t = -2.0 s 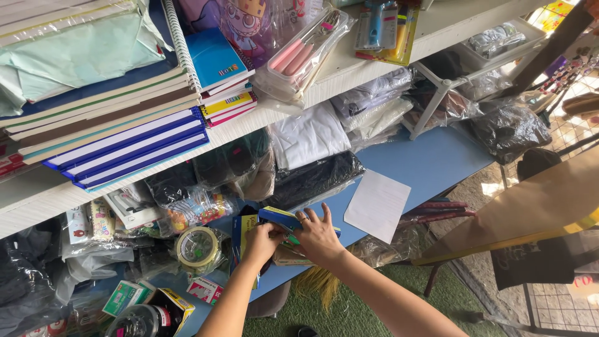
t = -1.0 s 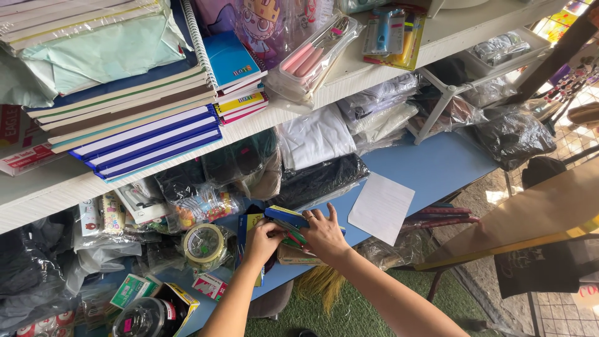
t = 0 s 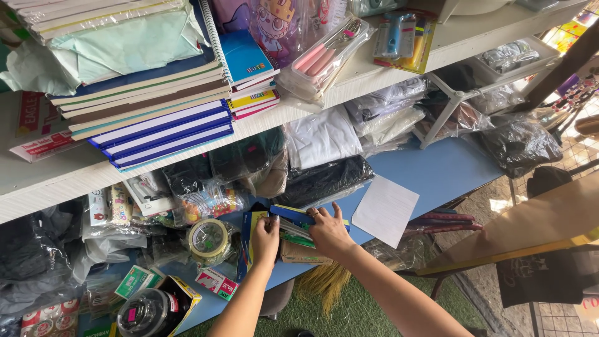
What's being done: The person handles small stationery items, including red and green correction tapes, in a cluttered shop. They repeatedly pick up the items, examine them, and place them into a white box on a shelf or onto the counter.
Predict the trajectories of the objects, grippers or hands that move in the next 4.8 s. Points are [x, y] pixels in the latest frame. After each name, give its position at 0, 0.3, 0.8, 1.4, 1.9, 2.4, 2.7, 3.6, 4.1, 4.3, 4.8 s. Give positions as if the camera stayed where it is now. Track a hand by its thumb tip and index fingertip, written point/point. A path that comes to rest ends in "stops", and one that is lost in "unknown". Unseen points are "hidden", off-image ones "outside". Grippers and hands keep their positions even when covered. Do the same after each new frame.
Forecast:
red and white plastic paper fastener: [271, 225] [270, 225] [276, 221] [222, 216] [167, 252] outside outside outside outside outside outside
long blue and yellow box: [303, 217] [304, 217] [305, 215] [307, 224] [309, 238] stops
left hand: [277, 218]/[275, 221] [278, 226]/[272, 222] [279, 220]/[278, 218] [229, 212]/[225, 210] [176, 246]/[173, 247] outside outside outside outside outside outside
right hand: [314, 238]/[315, 238] [315, 239]/[316, 238] [310, 239]/[312, 234] [306, 253]/[305, 241] [218, 265]/[208, 267] outside outside outside outside outside outside

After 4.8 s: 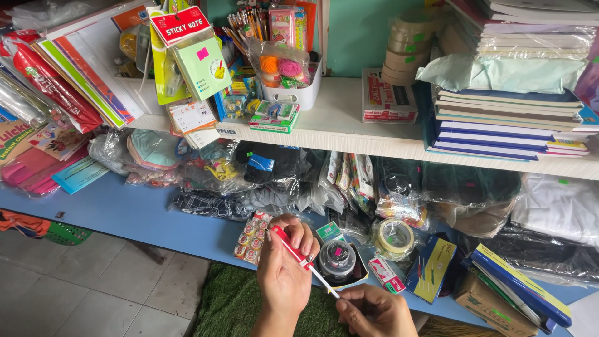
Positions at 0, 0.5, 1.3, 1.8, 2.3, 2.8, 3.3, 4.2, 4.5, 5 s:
red and white plastic paper fastener: [292, 248] [308, 261] [309, 250] [311, 246] [313, 242] [312, 255] [316, 260] [331, 254] stops
left hand: [269, 232]/[294, 222] [288, 246]/[317, 223] [307, 254]/[319, 228] [314, 251]/[319, 225] [317, 252]/[298, 229] [315, 256]/[314, 250] [314, 260]/[306, 254] [330, 256]/[320, 253] [329, 256]/[320, 252] [333, 255]/[315, 229]
right hand: [342, 304]/[340, 295] [340, 301]/[339, 296] [339, 287]/[357, 280] [339, 284]/[351, 276] [344, 283]/[347, 276] [345, 284]/[351, 279] [342, 282]/[352, 281] [359, 278]/[362, 272] stops

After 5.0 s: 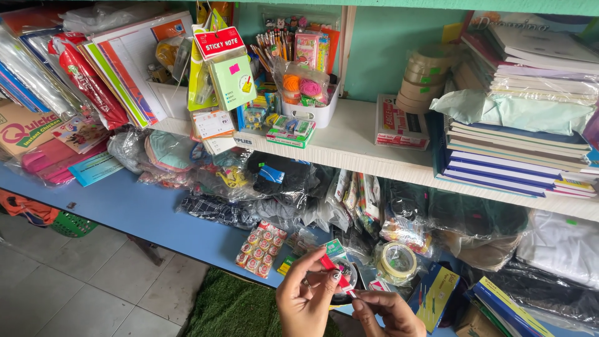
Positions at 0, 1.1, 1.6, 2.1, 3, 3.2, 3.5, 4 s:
red and white plastic paper fastener: [336, 274] [349, 280] [354, 281] [356, 283] [352, 290] [352, 291] [354, 291] [360, 291]
left hand: [336, 275]/[320, 248] [344, 279]/[334, 258] [346, 279]/[340, 259] [350, 282]/[346, 263] [338, 281]/[339, 276] [338, 280]/[338, 278] [340, 282]/[340, 280] [343, 283]/[342, 285]
right hand: [360, 301]/[365, 297] [372, 299]/[378, 295] [374, 298]/[378, 295] [376, 298]/[381, 294] [373, 303]/[376, 297] [373, 303]/[375, 297] [377, 304]/[377, 297] [380, 303]/[380, 298]

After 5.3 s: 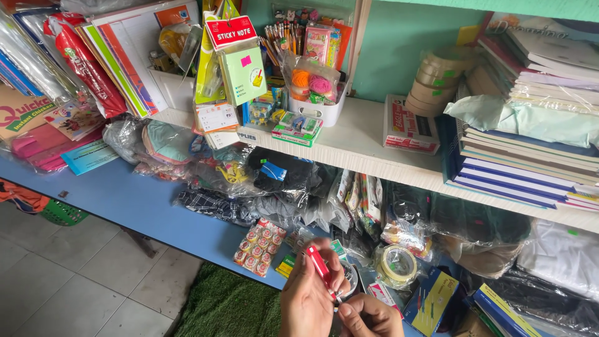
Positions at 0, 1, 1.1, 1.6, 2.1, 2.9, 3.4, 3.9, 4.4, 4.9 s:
red and white plastic paper fastener: [321, 269] [313, 279] [300, 275] [253, 249] [234, 218] [132, 90] [169, 41] [159, 29] [156, 31] [153, 31]
left hand: [304, 256]/[324, 251] [293, 261]/[316, 250] [283, 260]/[305, 251] [229, 233]/[249, 225] [226, 211]/[230, 211] [136, 95]/[132, 93] [168, 46]/[162, 38] [161, 35]/[154, 26] [154, 34]/[148, 24] [153, 33]/[147, 23]
right hand: [344, 310]/[346, 320] [331, 313]/[333, 321] [321, 311]/[324, 320] [287, 291]/[284, 293] [265, 245]/[267, 243] [219, 200]/[224, 186] [232, 204]/[233, 194] [191, 144]/[191, 138] [189, 65]/[186, 62] [187, 66]/[179, 58]

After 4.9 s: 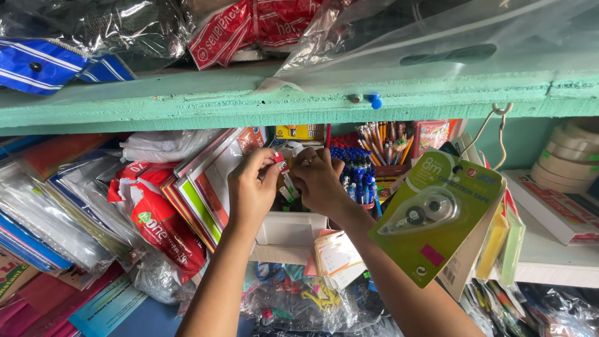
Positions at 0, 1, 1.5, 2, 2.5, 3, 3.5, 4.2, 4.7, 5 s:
red and white plastic paper fastener: [279, 161] [268, 163] [291, 164] hidden hidden hidden hidden hidden hidden hidden
left hand: [278, 163]/[273, 153] [266, 163]/[258, 156] [291, 168]/[287, 156] [297, 176]/[295, 165] [295, 183]/[296, 172] [299, 250]/[283, 245] unknown
right hand: [299, 185]/[291, 178] [299, 183]/[301, 166] [300, 180]/[299, 168] [313, 178]/[305, 153] [365, 305]/[356, 281] outside outside outside outside outside

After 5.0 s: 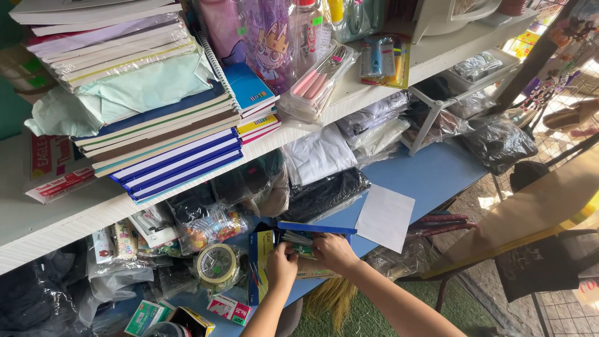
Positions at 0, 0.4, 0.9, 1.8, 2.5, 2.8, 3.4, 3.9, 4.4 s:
green and white plastic paper fastener: hidden [301, 249] [301, 247] [292, 238] [257, 264] [157, 301] outside outside outside
long blue and yellow box: [316, 228] [317, 226] [318, 222] [318, 221] [318, 241] stops
left hand: [295, 252]/[291, 245] [299, 250]/[294, 245] [296, 244]/[296, 243] [293, 242]/[286, 235] [240, 254]/[242, 239] [120, 305]/[137, 268] outside outside outside
right hand: [316, 254]/[315, 249] [314, 246]/[314, 243] [312, 244]/[311, 240] [308, 239]/[311, 236] [285, 257]/[286, 257] [238, 320]/[238, 314] outside outside outside

